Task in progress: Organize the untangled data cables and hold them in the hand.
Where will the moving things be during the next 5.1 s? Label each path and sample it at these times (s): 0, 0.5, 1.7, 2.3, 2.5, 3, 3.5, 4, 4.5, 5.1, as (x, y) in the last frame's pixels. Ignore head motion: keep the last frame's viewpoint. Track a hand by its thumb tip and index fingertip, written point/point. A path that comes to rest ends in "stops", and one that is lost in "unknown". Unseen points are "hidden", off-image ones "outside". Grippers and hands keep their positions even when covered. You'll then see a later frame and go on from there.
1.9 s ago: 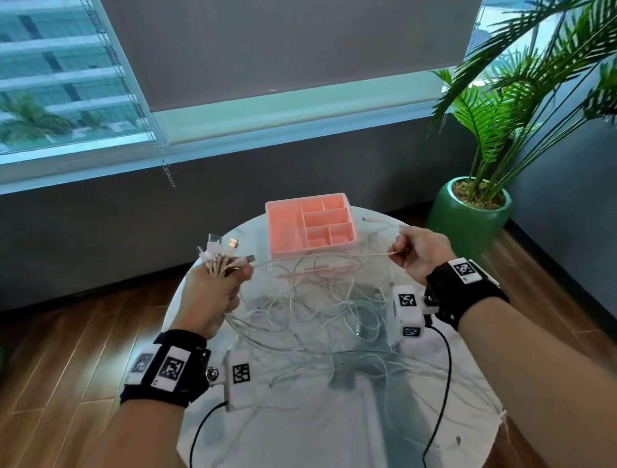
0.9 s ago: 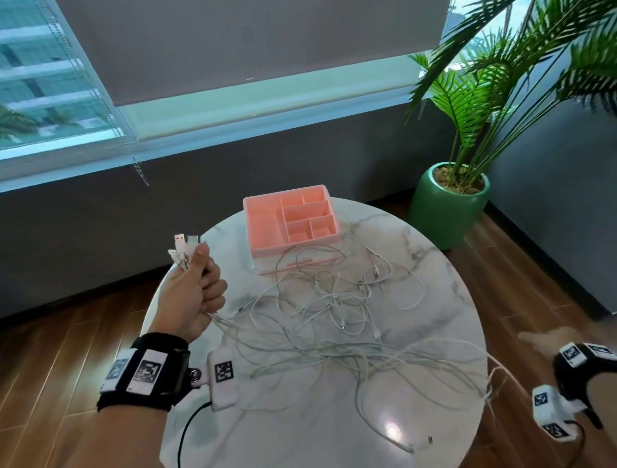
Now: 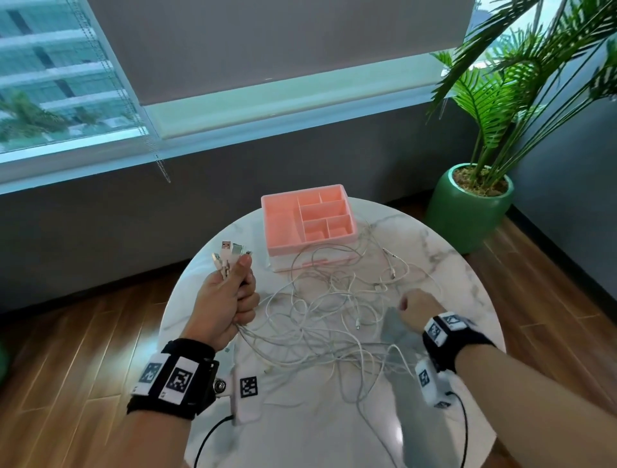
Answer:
bundle of white data cables: (294, 349) (306, 340) (289, 307) (301, 326) (315, 326) (310, 321) (313, 314) (289, 304) (266, 298) (293, 333)
white data cable: hidden (356, 197) (335, 283) (321, 185) (316, 163) (358, 179) (314, 154) (255, 158) (211, 167) (239, 187)
left hand: (246, 254)/(244, 281) (278, 224)/(272, 247) (197, 225)/(213, 249) (277, 230)/(266, 249) (320, 238)/(310, 246) (308, 239)/(306, 245) (296, 229)/(296, 237) (237, 215)/(240, 222) (172, 211)/(173, 218) (260, 236)/(266, 245)
right hand: (399, 310)/(400, 311) (385, 155)/(380, 154) (382, 293)/(374, 286) (363, 216)/(363, 229) (312, 224)/(310, 230) (317, 214)/(312, 224) (318, 217)/(319, 225) (335, 257)/(337, 265) (382, 248)/(382, 258) (344, 173)/(343, 189)

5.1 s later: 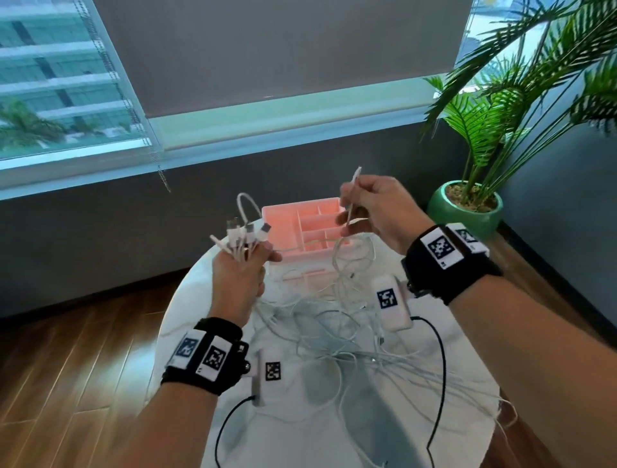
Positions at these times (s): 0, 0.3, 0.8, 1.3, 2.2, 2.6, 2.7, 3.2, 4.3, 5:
bundle of white data cables: (294, 338) (307, 334) (294, 326) (283, 325) (266, 319) (277, 345) (281, 350) (297, 350) (297, 304) (318, 285)
white data cable: (246, 197) (283, 187) (245, 205) hidden hidden hidden hidden hidden hidden hidden
white data cable: (342, 236) (334, 192) (296, 198) (256, 194) (235, 195) (343, 170) (383, 203) hidden hidden hidden
left hand: (264, 243)/(269, 253) (310, 242)/(309, 247) (279, 242)/(273, 245) (214, 233)/(210, 241) (188, 236)/(185, 242) (214, 244)/(215, 253) (228, 247)/(228, 254) (244, 238)/(254, 251) (199, 183)/(227, 207) (240, 151)/(266, 183)
right hand: (345, 187)/(344, 201) (315, 217)/(313, 232) (316, 267)/(319, 263) (423, 302)/(429, 307) (375, 249)/(371, 262) (400, 149)/(395, 165) (418, 195)/(410, 202) unknown

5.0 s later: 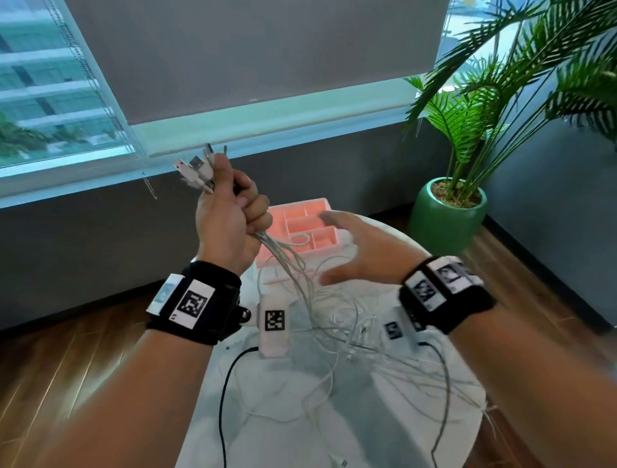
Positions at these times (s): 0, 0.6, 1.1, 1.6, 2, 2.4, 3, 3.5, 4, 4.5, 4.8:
bundle of white data cables: (301, 285) (265, 249) (274, 256) (265, 276) (256, 286) (252, 285) (235, 298) (238, 312) (247, 340) (299, 332) (289, 329)
white data cable: hidden hidden hidden hidden hidden hidden hidden (425, 227) (378, 209) (301, 176) (288, 272)
left hand: (218, 155)/(244, 186) (53, 118)/(93, 147) (75, 140)/(95, 159) (69, 177)/(92, 186) (66, 208)/(89, 218) (64, 221)/(99, 232) (52, 194)/(90, 213) (73, 222)/(98, 240) (140, 218)/(151, 235) (312, 249)/(310, 253) (275, 232)/(284, 243)
right hand: (322, 284)/(323, 217) (334, 296)/(339, 301) (364, 312)/(365, 290) (377, 318)/(379, 278) (406, 308)/(408, 308) (413, 296)/(412, 295) (325, 332)/(330, 325) (459, 182)/(455, 185) (423, 133)/(423, 139) (305, 160)/(305, 164) (324, 238)/(321, 234)

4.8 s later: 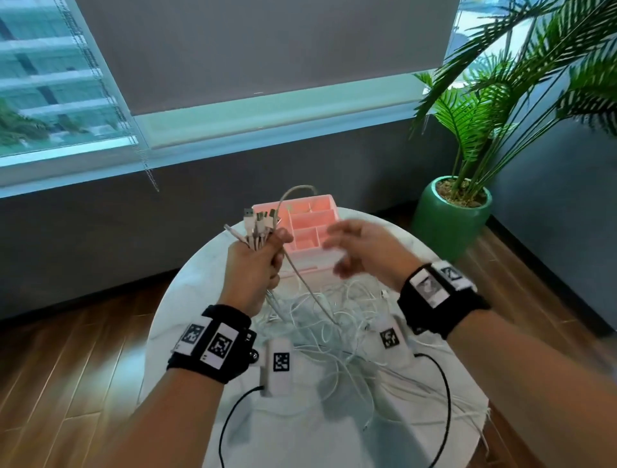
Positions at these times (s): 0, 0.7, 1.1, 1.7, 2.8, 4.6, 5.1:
bundle of white data cables: (294, 328) (268, 318) (282, 335) (286, 344) (263, 329) (245, 273) (241, 333)
white data cable: (294, 270) (268, 265) (312, 222) (275, 304) hidden hidden hidden
left hand: (281, 229)/(290, 240) (205, 215)/(214, 226) (221, 229)/(227, 238) (249, 263)/(249, 270) (202, 257)/(215, 279) unknown
right hand: (331, 236)/(328, 231) (378, 300)/(377, 301) (380, 143)/(371, 145) (420, 286)/(402, 284) (296, 320)/(294, 343) (343, 309)/(362, 309) (375, 219)/(367, 231)

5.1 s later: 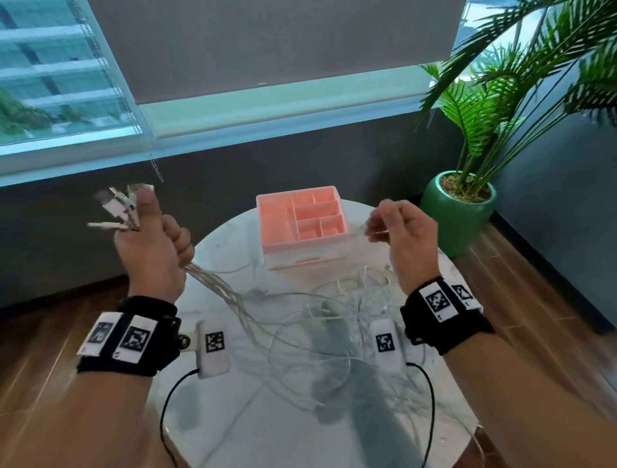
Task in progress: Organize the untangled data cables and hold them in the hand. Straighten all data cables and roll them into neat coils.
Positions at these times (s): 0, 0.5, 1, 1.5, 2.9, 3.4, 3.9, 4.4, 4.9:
bundle of white data cables: (246, 317) (266, 285) (270, 291) (281, 282) (250, 325) (247, 308) (248, 311) (244, 309) (240, 289)
left hand: (137, 183)/(145, 232) (109, 146)/(143, 188) (166, 169)/(177, 215) (161, 171)/(174, 223) (69, 201)/(79, 222) (44, 193)/(75, 222) (68, 207)/(82, 226) (52, 207)/(62, 230) (63, 175)/(67, 200)
right hand: (379, 207)/(371, 219) (322, 280)/(326, 266) (341, 271)/(364, 292) (355, 271)/(391, 285) (379, 310)/(390, 336) (396, 305)/(411, 309) (400, 280)/(415, 296) (405, 255)/(405, 255) (419, 281)/(422, 289)

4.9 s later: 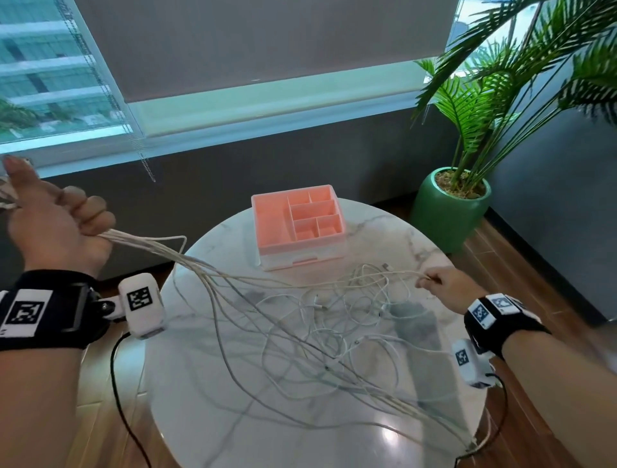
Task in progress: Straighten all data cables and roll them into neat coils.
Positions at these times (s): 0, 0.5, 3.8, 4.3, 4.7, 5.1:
bundle of white data cables: (236, 294) (253, 265) (272, 167) (332, 262) (289, 296) (278, 307)
left hand: (47, 179)/(53, 205) (145, 66)/(159, 133) unknown
right hand: (418, 281)/(421, 289) (267, 253)/(282, 185) (469, 148)/(484, 155) (489, 279)/(492, 286) (445, 318)/(460, 326) (421, 347)/(416, 290)

